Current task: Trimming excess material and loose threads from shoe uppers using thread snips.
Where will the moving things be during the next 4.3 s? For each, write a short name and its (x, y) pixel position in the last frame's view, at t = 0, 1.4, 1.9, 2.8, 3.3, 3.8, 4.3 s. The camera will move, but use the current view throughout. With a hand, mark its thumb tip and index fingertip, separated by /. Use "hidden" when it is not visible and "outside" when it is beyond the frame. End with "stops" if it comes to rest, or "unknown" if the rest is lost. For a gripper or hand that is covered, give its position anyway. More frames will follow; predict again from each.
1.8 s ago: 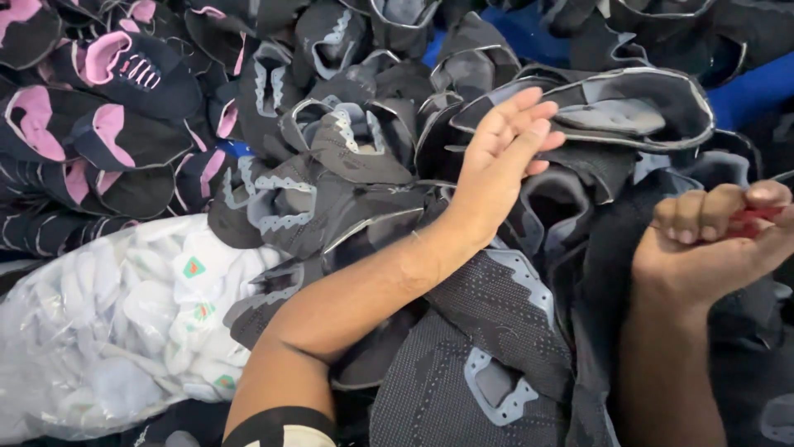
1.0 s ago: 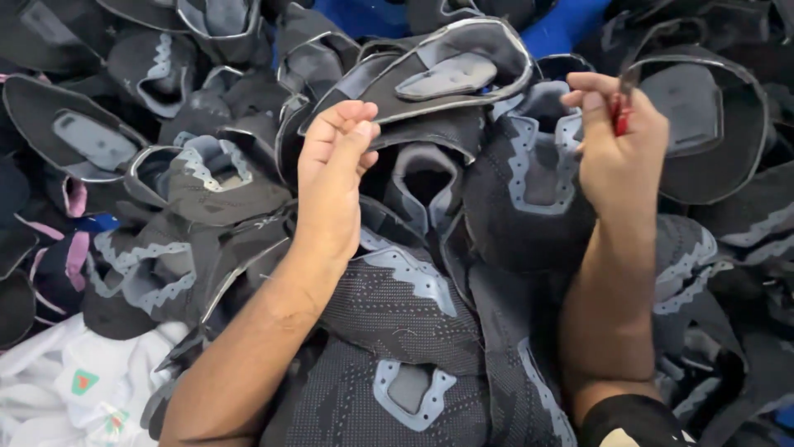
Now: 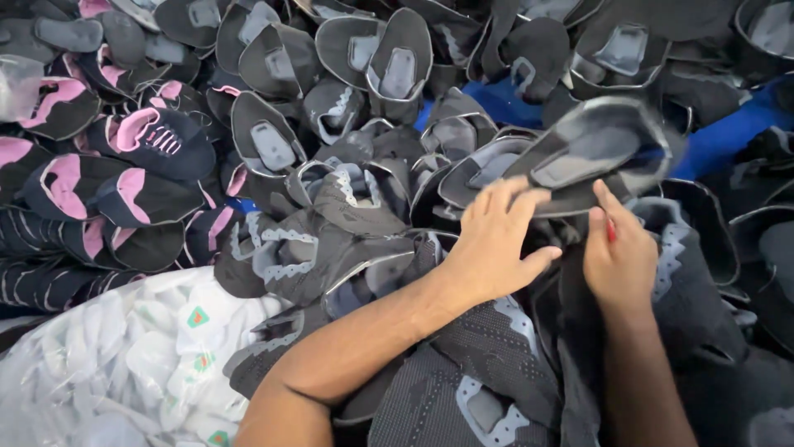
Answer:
red thread snips: (610, 227) hidden (547, 232) (543, 226) (554, 231) (614, 246) (684, 264)
black and grey knit shoe upper: (593, 151) (672, 215) (593, 156) (479, 130) (473, 154) (604, 244) (569, 203)
left hand: (557, 258)/(544, 198) (528, 227)/(552, 210) (505, 215)/(515, 198) (489, 210)/(488, 193) (445, 177)/(431, 144) (526, 276)/(545, 252) (508, 211)/(516, 186)
right hand: (595, 212)/(600, 188) (551, 245)/(556, 233) (544, 244)/(551, 229) (541, 239)/(550, 233) (545, 244)/(554, 232) (607, 248)/(607, 220) (629, 260)/(641, 247)

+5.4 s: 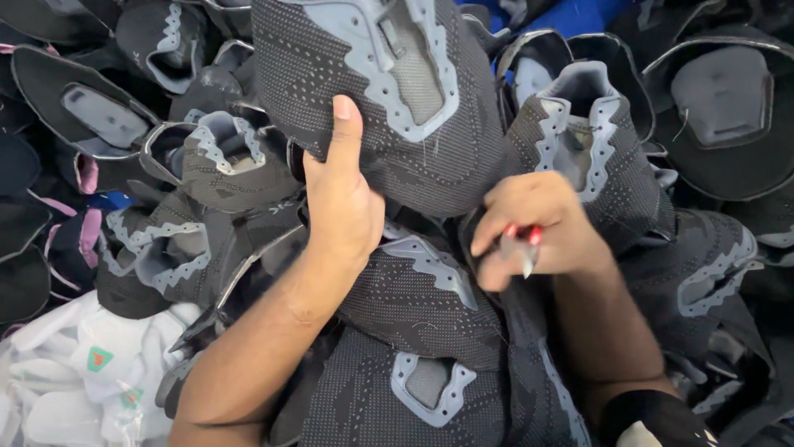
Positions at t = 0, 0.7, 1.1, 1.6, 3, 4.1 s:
red thread snips: (526, 243) (495, 149) (491, 157) (492, 149) (481, 166) (462, 168)
black and grey knit shoe upper: (385, 87) (390, 87) (421, 94) (420, 86) (389, 76) (398, 77)
left hand: (347, 107)/(350, 73) (353, 123)/(360, 84) (406, 144)/(404, 104) (391, 129)/(396, 89) (385, 134)/(385, 97) (381, 132)/(386, 98)
right hand: (487, 272)/(481, 235) (482, 165)/(509, 157) (477, 173)/(504, 160) (488, 163)/(499, 173) (471, 179)/(497, 176) (451, 179)/(470, 186)

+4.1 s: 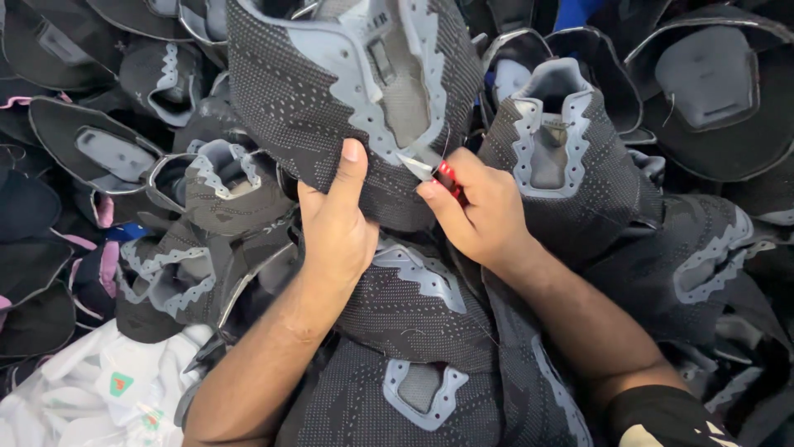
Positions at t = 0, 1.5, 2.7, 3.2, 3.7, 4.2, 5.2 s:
red thread snips: (435, 174) (481, 148) (572, 115) (509, 161) (515, 144) (494, 170) (517, 164)
black and grey knit shoe upper: (360, 93) (368, 98) (392, 128) (422, 140) (404, 140) (419, 142) (425, 146)
left hand: (348, 147)/(352, 114) (344, 137)/(349, 104) (354, 154)/(363, 120) (407, 183)/(416, 151) (369, 158)/(375, 125) (389, 165)/(400, 138) (392, 170)/(401, 140)
right hand: (425, 185)/(446, 191) (501, 150)/(489, 183) (568, 123)/(549, 118) (488, 172)/(522, 163) (497, 159)/(530, 146) (476, 181)/(501, 176) (498, 184)/(536, 180)

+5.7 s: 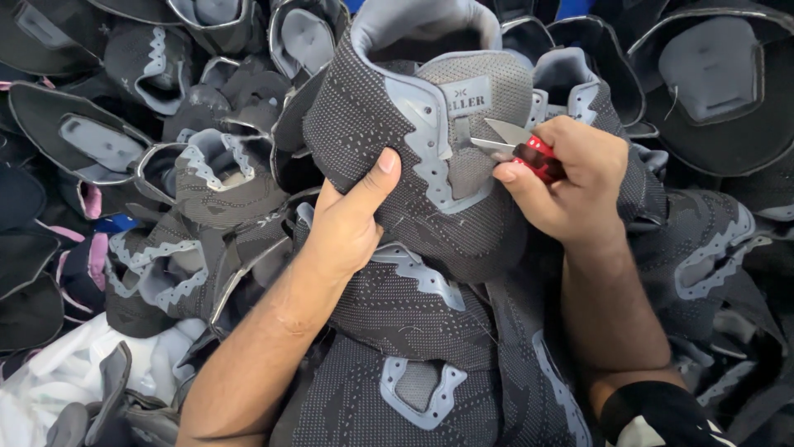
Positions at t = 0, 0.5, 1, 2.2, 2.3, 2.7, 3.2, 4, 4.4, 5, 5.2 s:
red thread snips: (519, 148) (513, 148) (513, 149) (565, 134) (495, 141) (523, 146) (569, 139) (651, 126) (560, 195) (619, 208) (510, 238)
black and grey knit shoe upper: (419, 134) (422, 139) (429, 137) (408, 127) (411, 126) (409, 125) (422, 131) (462, 117) (414, 111) (519, 113) (445, 107)
left hand: (387, 158)/(395, 124) (387, 156)/(403, 126) (404, 160)/(415, 131) (382, 150)/(384, 113) (384, 151)/(385, 112) (389, 162)/(391, 123) (396, 159)/(401, 124) (398, 139)/(392, 103) (411, 156)/(298, 80) (426, 192)/(400, 88) (387, 166)/(395, 135)
right hand: (495, 169)/(535, 157) (504, 174)/(527, 174) (489, 166)/(530, 163) (538, 153)/(544, 159) (512, 148)/(523, 161) (515, 161)/(536, 161) (616, 136)/(585, 143) (548, 120)/(597, 153) (471, 175)/(528, 205) (522, 163)/(539, 179) (472, 233)/(482, 236)

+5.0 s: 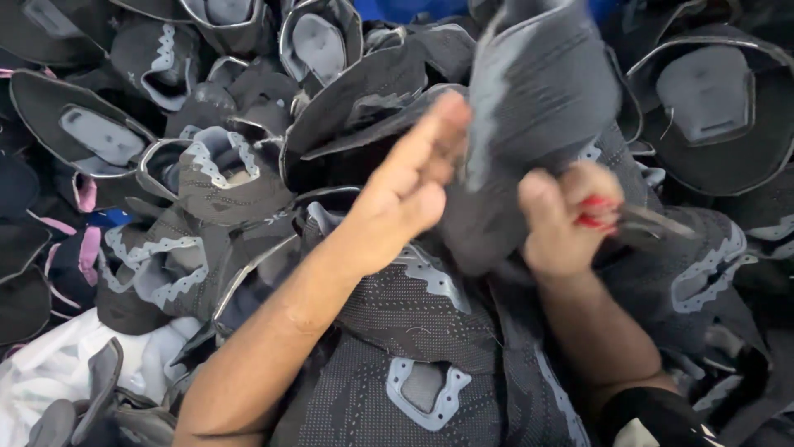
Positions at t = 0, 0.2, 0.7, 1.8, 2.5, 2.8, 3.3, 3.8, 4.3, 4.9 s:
red thread snips: (619, 217) (519, 240) hidden (471, 164) (472, 156) (471, 159) (535, 138) (481, 184) (476, 163) (484, 150)
black and grey knit shoe upper: (527, 124) (459, 115) (385, 104) (450, 103) (432, 110) (448, 103) (444, 113) (426, 119) (441, 109) (425, 111)
left hand: (440, 193)/(416, 95) (398, 169)/(405, 141) (361, 120)/(339, 80) (407, 140)/(421, 144) (380, 125)/(398, 121) (401, 138)/(414, 159) (395, 134)/(409, 112) (395, 132)/(390, 103) (399, 153)/(386, 132) (379, 131)/(381, 105)
right hand: (530, 171)/(543, 188) (485, 233)/(489, 239) (507, 161)/(494, 174) (453, 173)/(482, 168) (457, 167)/(481, 170) (455, 168)/(484, 169) (515, 140)/(503, 135) (454, 180)/(460, 189) (455, 172)/(480, 169) (471, 163)/(492, 163)

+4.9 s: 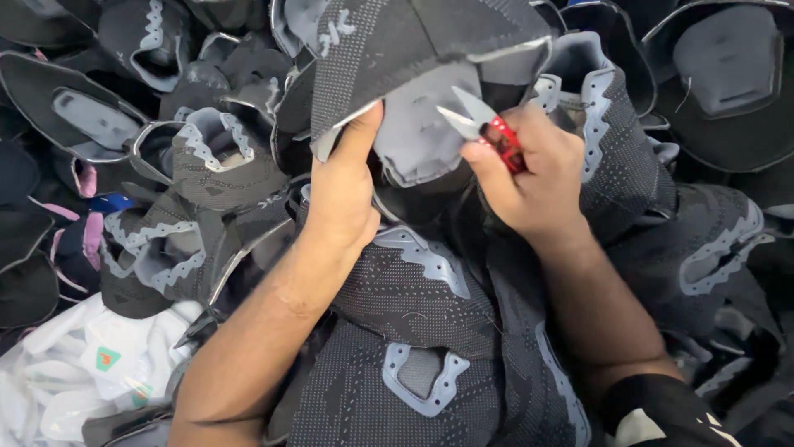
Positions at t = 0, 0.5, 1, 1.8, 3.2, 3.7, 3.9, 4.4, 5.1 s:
red thread snips: (488, 129) (488, 144) (460, 142) (533, 113) (455, 149) (480, 132) (630, 87) (533, 118) (685, 115)
black and grey knit shoe upper: (424, 87) (454, 89) (413, 89) (396, 88) (376, 73) (407, 75) (393, 75) (423, 107) (472, 118)
left hand: (375, 110)/(377, 80) (400, 138)/(398, 120) (349, 91)/(366, 69) (341, 100)/(375, 64) (366, 113)/(365, 88) (387, 125)/(388, 89) (377, 120)/(373, 82) (395, 140)/(434, 177) (379, 118)/(392, 94)
right hand: (473, 143)/(495, 143) (462, 155)/(493, 152) (448, 157)/(479, 157) (497, 115)/(493, 107) (441, 165)/(464, 158) (478, 154)/(483, 164) (593, 105)/(576, 96) (498, 123)/(498, 118) (663, 117)/(599, 111)

